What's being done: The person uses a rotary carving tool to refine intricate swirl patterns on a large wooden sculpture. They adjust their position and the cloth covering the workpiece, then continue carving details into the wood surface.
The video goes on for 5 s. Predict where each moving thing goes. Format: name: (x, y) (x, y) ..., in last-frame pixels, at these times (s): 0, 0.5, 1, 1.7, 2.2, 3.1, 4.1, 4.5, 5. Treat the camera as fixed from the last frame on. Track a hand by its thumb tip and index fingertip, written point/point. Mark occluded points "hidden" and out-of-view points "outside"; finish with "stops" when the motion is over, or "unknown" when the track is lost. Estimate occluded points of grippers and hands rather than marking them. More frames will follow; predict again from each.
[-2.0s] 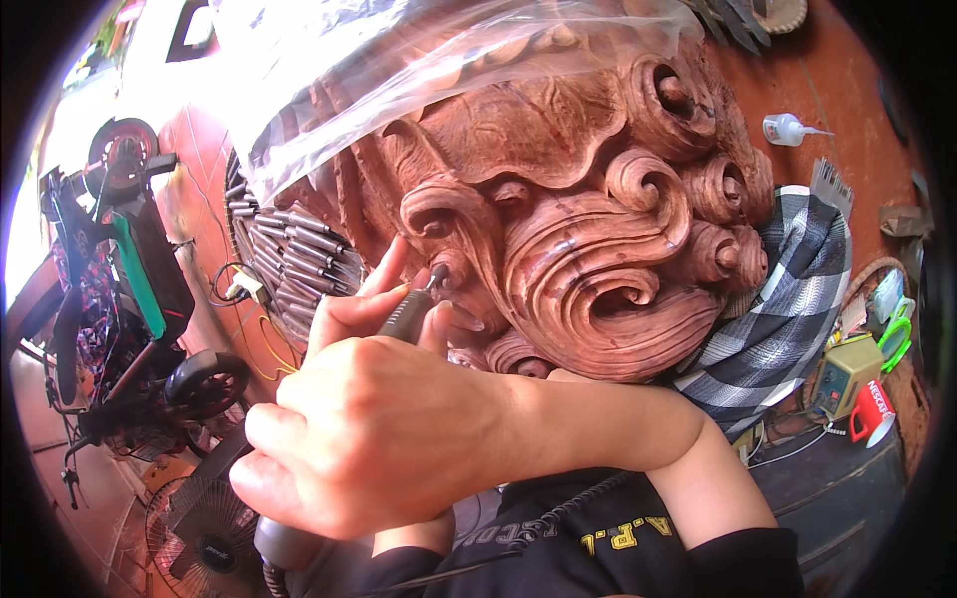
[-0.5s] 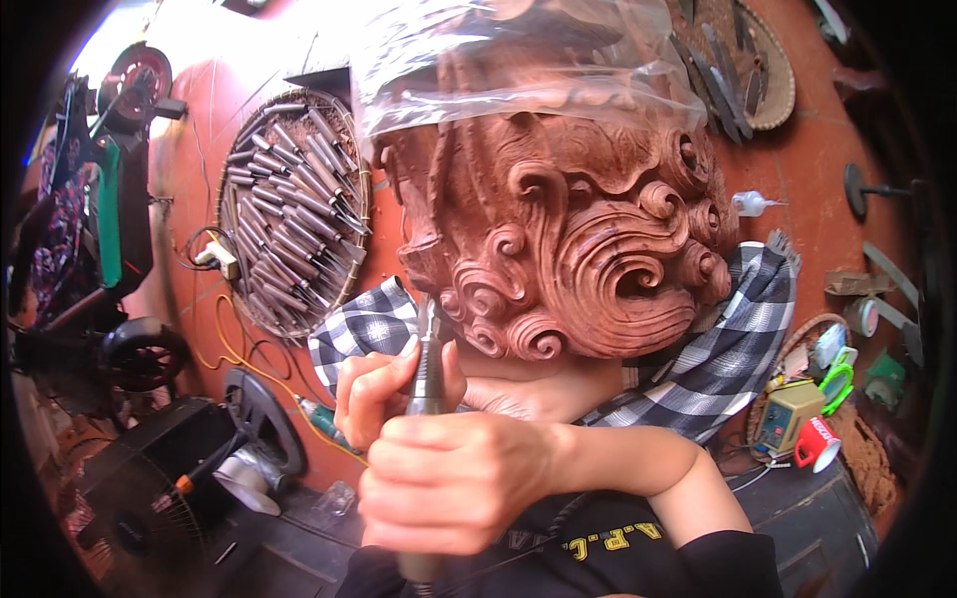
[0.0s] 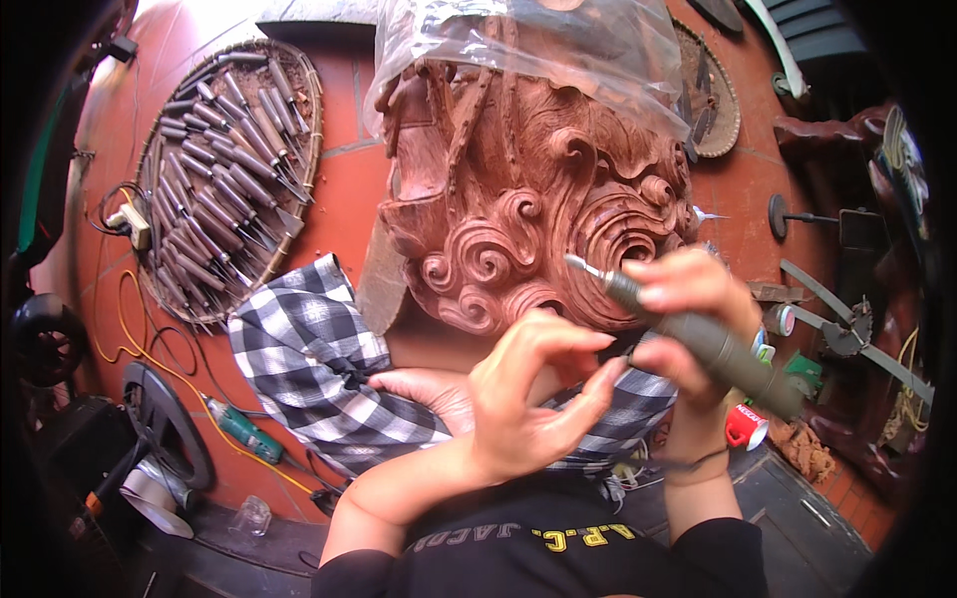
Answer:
gray-green rotary carving tool: (706, 342) (695, 309) (672, 308) (603, 346) (546, 378) (550, 370) (555, 367) (557, 379) (568, 390)
left hand: (609, 362)/(604, 333) (637, 294)/(655, 264) (623, 283)/(653, 296) (545, 261)/(623, 239) (514, 282)/(583, 257) (510, 279)/(574, 250) (516, 279)/(581, 242) (514, 289)/(586, 252) (536, 310)/(606, 278)
right hand: (616, 360)/(644, 296) (602, 282)/(623, 251) (569, 275)/(612, 245) (533, 251)/(565, 242) (533, 263)/(534, 259) (529, 256)/(535, 256) (526, 261)/(535, 257) (539, 264)/(539, 269) (540, 280)/(557, 282)

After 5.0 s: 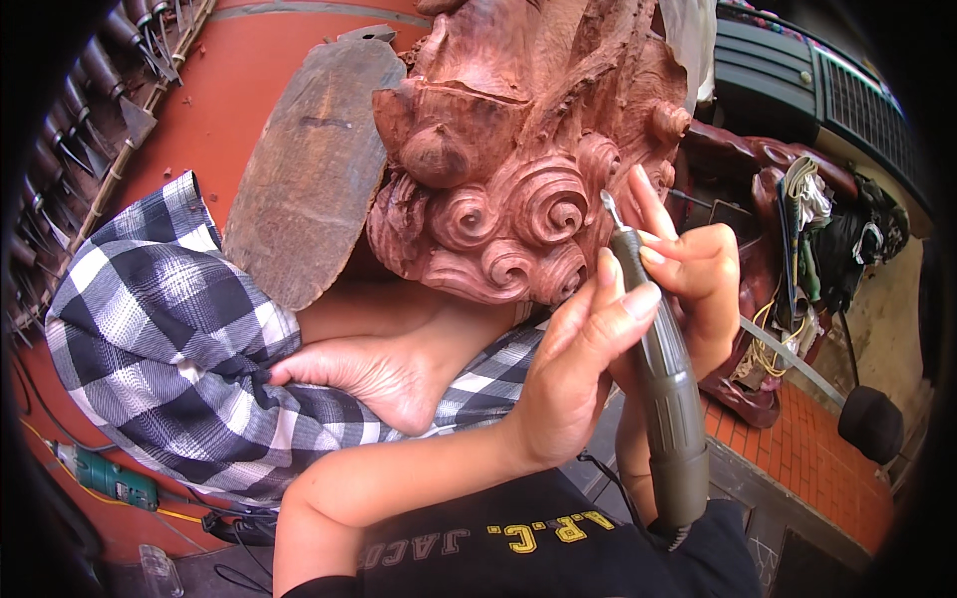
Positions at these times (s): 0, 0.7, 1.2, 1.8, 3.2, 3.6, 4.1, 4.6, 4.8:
gray-green rotary carving tool: (665, 371) (652, 366) (671, 365) (661, 371) (683, 343) (686, 363) (659, 365) (653, 363) (642, 363)
left hand: (633, 290)/(662, 257) (606, 271)/(647, 245) (628, 281)/(647, 248) (613, 278)/(642, 252) (642, 254)/(664, 222) (664, 297)/(657, 249) (609, 284)/(629, 249) (617, 267)/(643, 243) (600, 269)/(630, 243)
right hand: (609, 249)/(644, 259) (604, 235)/(631, 251) (617, 241)/(641, 263) (614, 238)/(633, 263) (607, 230)/(651, 233) (616, 249)/(652, 262) (599, 253)/(628, 258) (596, 253)/(624, 246) (591, 258)/(619, 255)

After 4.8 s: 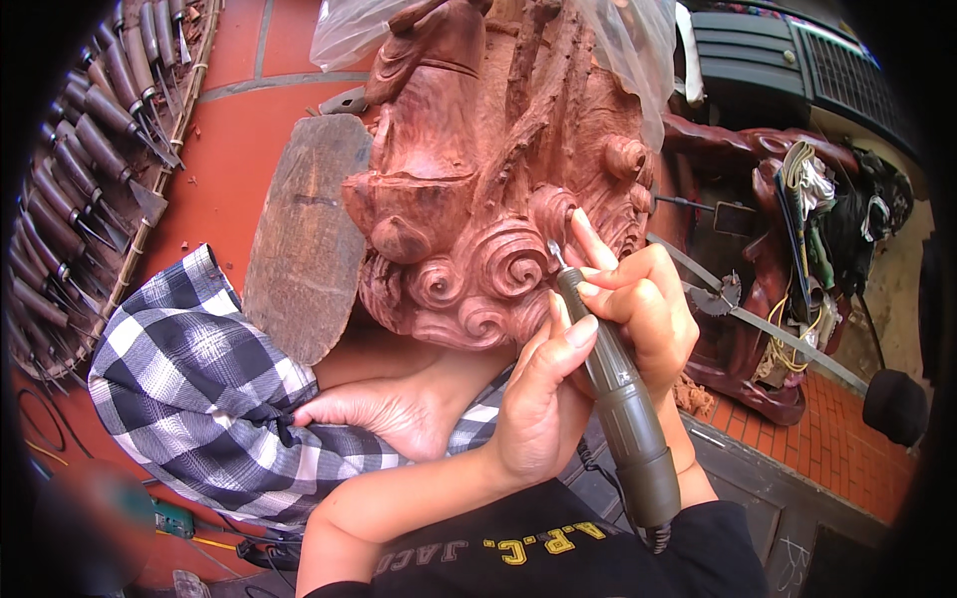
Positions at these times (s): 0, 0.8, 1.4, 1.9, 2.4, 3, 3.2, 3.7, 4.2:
gray-green rotary carving tool: (619, 393) (601, 404) (619, 399) (624, 403) (633, 391) (703, 367) (710, 347) (716, 337) (741, 300)
left hand: (568, 312)/(608, 276) (548, 327)/(597, 293) (564, 316)/(600, 277) (569, 319)/(604, 280) (575, 303)/(610, 265) (636, 299)/(647, 259) (634, 298)/(637, 261) (616, 273)/(643, 249) (651, 257)/(676, 235)
right hand: (564, 300)/(587, 296) (556, 304)/(582, 320) (569, 294)/(591, 300) unknown

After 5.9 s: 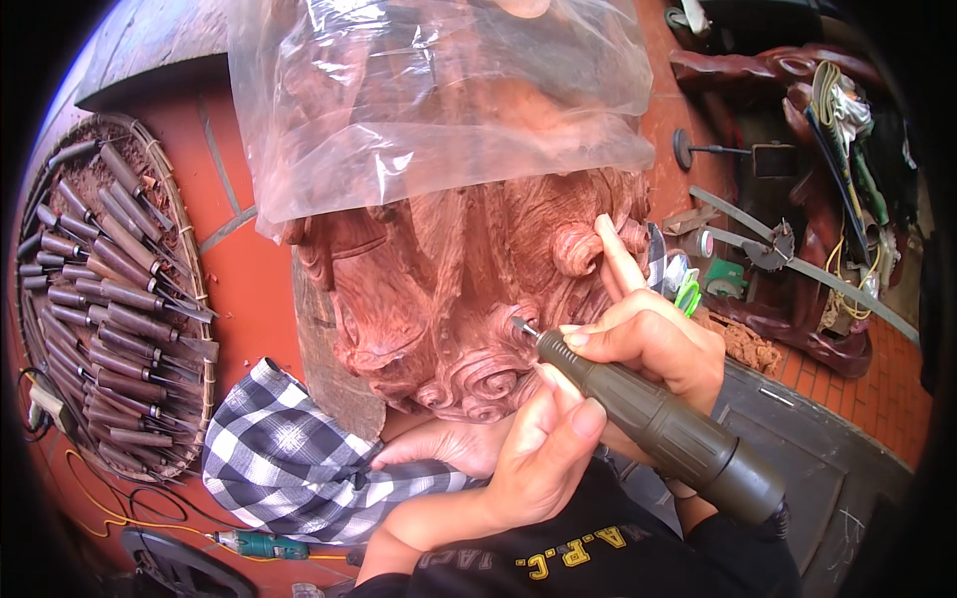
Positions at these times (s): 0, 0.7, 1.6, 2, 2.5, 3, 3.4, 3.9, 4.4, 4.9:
gray-green rotary carving tool: (658, 423) (668, 402) (688, 398) (667, 363) (656, 395) (673, 396) (681, 403) (714, 405) (621, 460) (586, 465)
left hand: (576, 416)/(606, 340) (591, 383)/(616, 325) (649, 399)/(639, 337) (627, 367)/(617, 314) (606, 385)/(603, 329) (620, 422)/(612, 373) (592, 429)/(592, 402) (599, 451)/(593, 438) (537, 432)/(573, 404) (550, 415)/(559, 367)
right hand: (570, 360)/(584, 349) (576, 338)/(593, 331) (596, 346)/(621, 330) (573, 337)/(594, 314) (564, 361)/(594, 342) (611, 372)/(639, 357) (610, 384)/(639, 366) (627, 396)/(653, 364) (556, 407)/(589, 398) (546, 385)/(558, 391)

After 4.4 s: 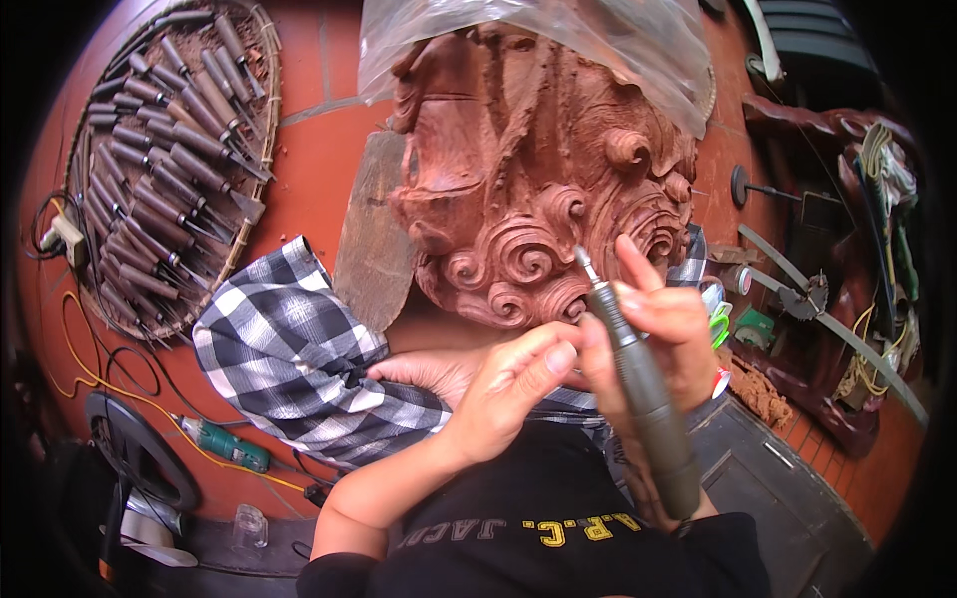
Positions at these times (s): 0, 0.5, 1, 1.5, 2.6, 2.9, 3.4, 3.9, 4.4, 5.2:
gray-green rotary carving tool: (643, 392) (602, 400) (591, 398) (596, 387) (613, 378) (587, 382) (604, 380) (687, 395) (701, 419) (332, 501)
left hand: (560, 344)/(599, 343) (579, 326)/(593, 303) (568, 314)/(585, 295) (562, 299)/(594, 284) (567, 284)/(605, 295) (531, 292)/(577, 289) (558, 296)/(597, 296) (621, 405)/(625, 359) (487, 394)/(483, 337) (431, 370)/(404, 340)
right hand: (586, 322)/(624, 304) (581, 295)/(592, 304) (566, 298)/(582, 294) (574, 293)/(583, 274) (557, 296)/(580, 266) (524, 306)/(550, 270) (549, 290)/(569, 274) (622, 332)/(656, 325) (641, 365)/(676, 360) (328, 487)/(332, 471)

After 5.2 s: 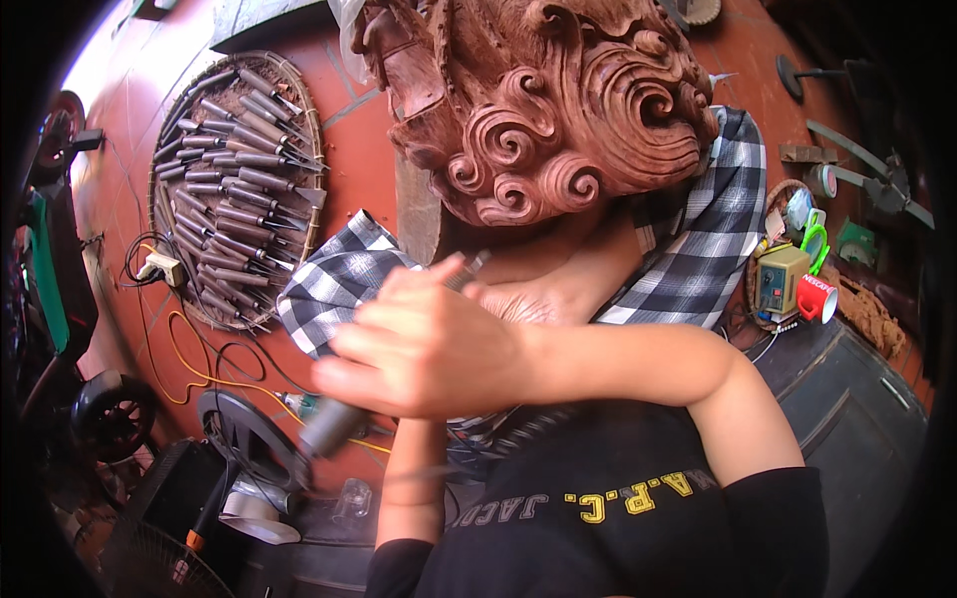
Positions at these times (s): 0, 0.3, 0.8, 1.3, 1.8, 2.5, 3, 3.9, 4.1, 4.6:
gray-green rotary carving tool: (356, 401) (301, 244) (296, 209) (304, 214) (376, 359) (635, 220) (604, 217) (615, 199) (609, 185) (618, 202)
left hand: (455, 277)/(425, 252) (436, 181)/(413, 156) (447, 173)/(430, 146) (448, 185)/(433, 156) (488, 241)/(475, 206) (560, 232)/(601, 217) (530, 198)/(560, 220) (531, 187)/(580, 173) (526, 169)/(576, 156) (551, 180)/(594, 179)
right hand: (354, 388)/(356, 370) (278, 278)/(298, 232) (297, 250)/(318, 199) (306, 254)/(325, 209) (373, 311)/(357, 303) (557, 199)/(568, 168) (531, 210)/(538, 168) (548, 187)/(545, 155) (532, 175)/(538, 143) (541, 179)/(549, 143)

